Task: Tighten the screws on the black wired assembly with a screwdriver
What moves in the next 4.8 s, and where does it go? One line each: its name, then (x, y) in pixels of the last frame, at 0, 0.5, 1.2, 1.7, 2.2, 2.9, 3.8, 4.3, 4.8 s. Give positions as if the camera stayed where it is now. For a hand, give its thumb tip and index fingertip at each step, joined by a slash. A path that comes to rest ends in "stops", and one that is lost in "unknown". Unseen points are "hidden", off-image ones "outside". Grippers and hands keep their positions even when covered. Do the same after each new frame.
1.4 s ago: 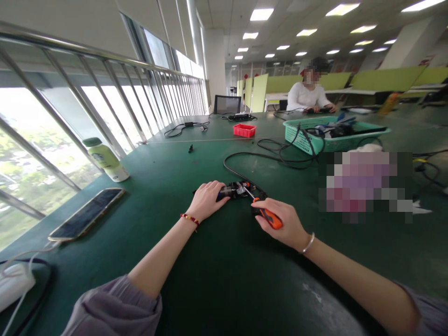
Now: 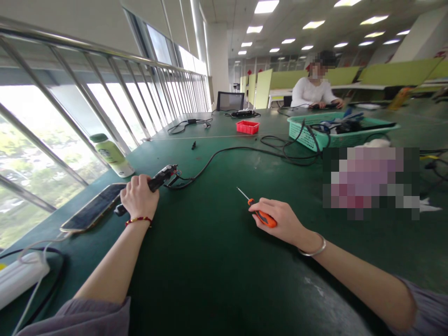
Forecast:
black wired assembly: (153, 183) (233, 193) (243, 189) (242, 189) (241, 189) (236, 195) (230, 185) stops
orange-handled screwdriver: (256, 209) (275, 184) (273, 186) (271, 186) (272, 187) (263, 194) (254, 191) stops
left hand: (154, 185)/(153, 181) (230, 195)/(232, 188) (176, 189)/(183, 175) (182, 185)/(191, 176) (192, 190)/(196, 192) (225, 206)/(230, 204) (230, 189)/(236, 189) (232, 191)/(237, 190) (232, 193)/(235, 194)
right hand: (256, 217)/(251, 213) (267, 195)/(266, 183) (264, 194)/(267, 181) (263, 194)/(266, 182) (264, 195)/(266, 182) (259, 205)/(257, 199) (248, 197)/(246, 194) stops

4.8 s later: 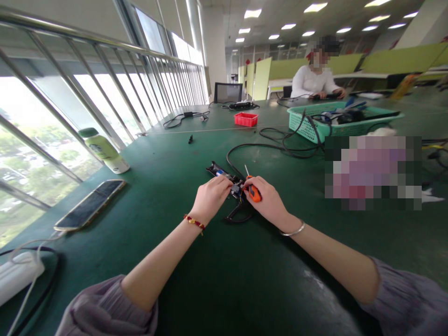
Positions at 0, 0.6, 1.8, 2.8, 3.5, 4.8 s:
orange-handled screwdriver: (252, 187) (251, 187) (251, 186) (252, 187) (271, 172) (257, 158)
left hand: (229, 188)/(232, 188) (224, 198)/(225, 201) (236, 192)/(240, 193) (227, 193)/(232, 174) (230, 193)/(224, 182) (234, 194)/(224, 186)
right hand: (247, 193)/(243, 189) (250, 194)/(244, 190) (248, 194)/(244, 189) (249, 194)/(244, 189) (268, 164)/(269, 173) (258, 155)/(257, 155)

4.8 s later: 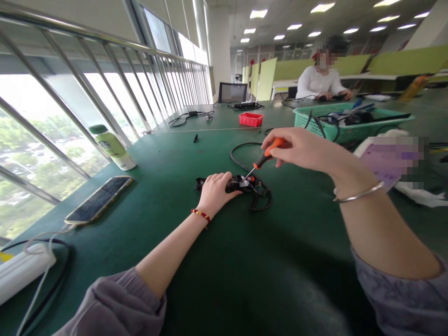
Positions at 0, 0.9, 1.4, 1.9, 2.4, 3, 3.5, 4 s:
orange-handled screwdriver: (267, 156) (269, 168) (268, 169) (264, 173) (269, 168) stops
left hand: (241, 192)/(231, 184) (241, 190)/(231, 183) (240, 189)/(237, 175) stops
right hand: (268, 153)/(266, 153) (258, 163)/(283, 175) (263, 175)/(277, 174) (266, 181)/(267, 175) (259, 164)/(285, 174) (263, 171)/(273, 173) (275, 171)/(266, 169) (264, 165)/(277, 174)

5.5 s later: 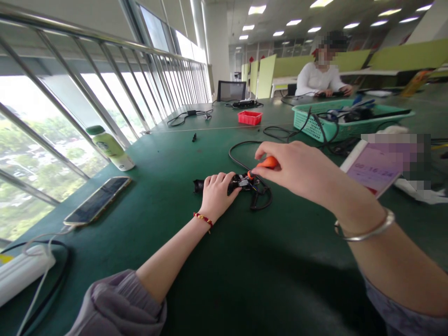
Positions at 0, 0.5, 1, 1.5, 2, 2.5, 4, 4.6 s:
right hand: (257, 170)/(260, 164) (252, 166)/(271, 178) (258, 166)/(268, 167) (263, 171)/(260, 170) (263, 171)/(262, 171) (263, 162)/(261, 168) (264, 156)/(259, 152) (258, 168)/(253, 156)

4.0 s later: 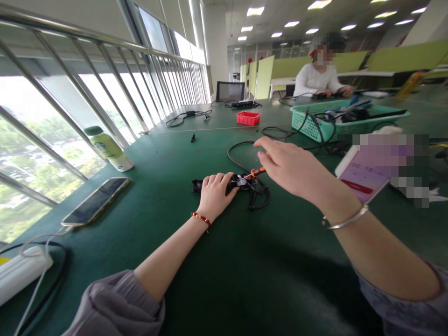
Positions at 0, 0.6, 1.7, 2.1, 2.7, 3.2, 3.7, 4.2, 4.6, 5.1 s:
right hand: (261, 156)/(256, 152) (256, 168)/(251, 156) (258, 164)/(256, 149) (261, 156)/(264, 153) (254, 162)/(257, 156) (255, 164)/(256, 158) (252, 168)/(251, 156) (245, 163)/(250, 169) (253, 165)/(249, 150) (257, 157)/(259, 154)

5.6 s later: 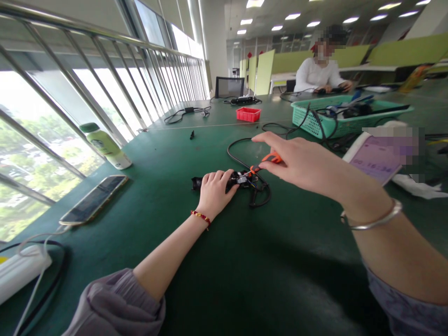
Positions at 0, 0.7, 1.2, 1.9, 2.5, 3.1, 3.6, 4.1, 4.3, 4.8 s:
orange-handled screwdriver: (263, 165) (263, 169) (261, 168) (261, 168) (261, 167) (261, 167) (261, 162) (267, 168) (270, 184) (271, 199)
right hand: (262, 163)/(255, 145) (255, 168)/(254, 158) (259, 169)/(260, 164) (255, 165)/(259, 167) (256, 163)/(260, 171) (256, 166)/(256, 164) (254, 159)/(259, 165) (262, 155)/(265, 161) (272, 179)/(273, 179) (272, 204)/(269, 200)

